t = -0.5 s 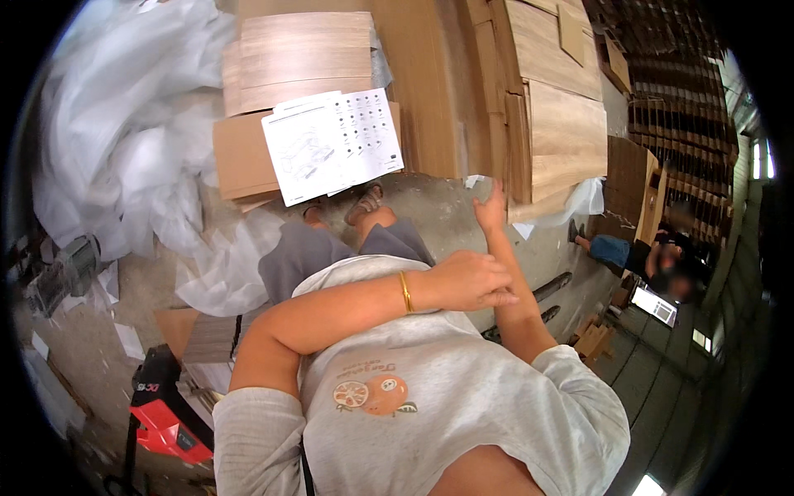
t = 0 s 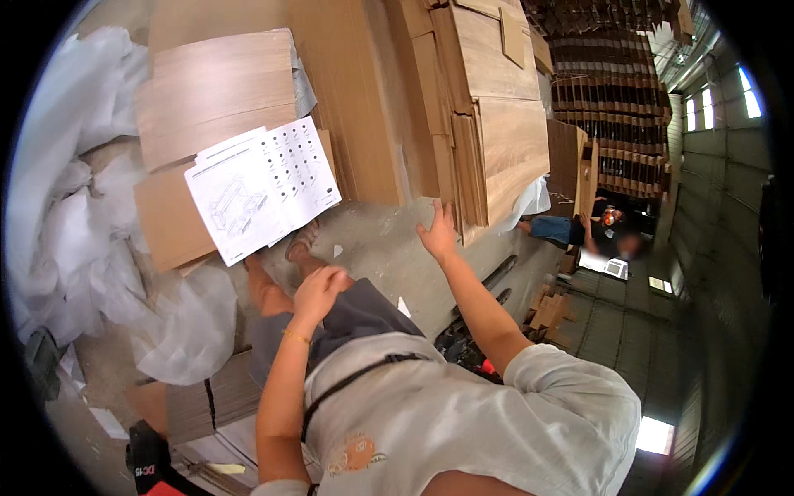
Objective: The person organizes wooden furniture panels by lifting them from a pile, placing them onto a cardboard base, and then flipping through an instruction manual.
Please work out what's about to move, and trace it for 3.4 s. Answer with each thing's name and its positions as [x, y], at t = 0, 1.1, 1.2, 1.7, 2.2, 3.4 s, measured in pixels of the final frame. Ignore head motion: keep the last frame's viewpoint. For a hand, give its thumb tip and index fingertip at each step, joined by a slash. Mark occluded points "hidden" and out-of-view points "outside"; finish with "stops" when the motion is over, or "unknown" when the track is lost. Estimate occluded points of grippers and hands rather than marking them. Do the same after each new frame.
white foam wrapping sheet: [531, 202] [531, 202] [531, 202] [531, 202] [531, 202] [562, 182]
left hand: [346, 278]/[343, 273] [315, 303]/[318, 302] [306, 297]/[309, 296] [263, 291]/[264, 289] [409, 211]/[390, 202] [486, 189]/[495, 168]
right hand: [421, 227]/[440, 200] [390, 138]/[392, 104] [371, 220]/[363, 192] [391, 301]/[388, 282] [440, 301]/[442, 289] [575, 180]/[583, 178]

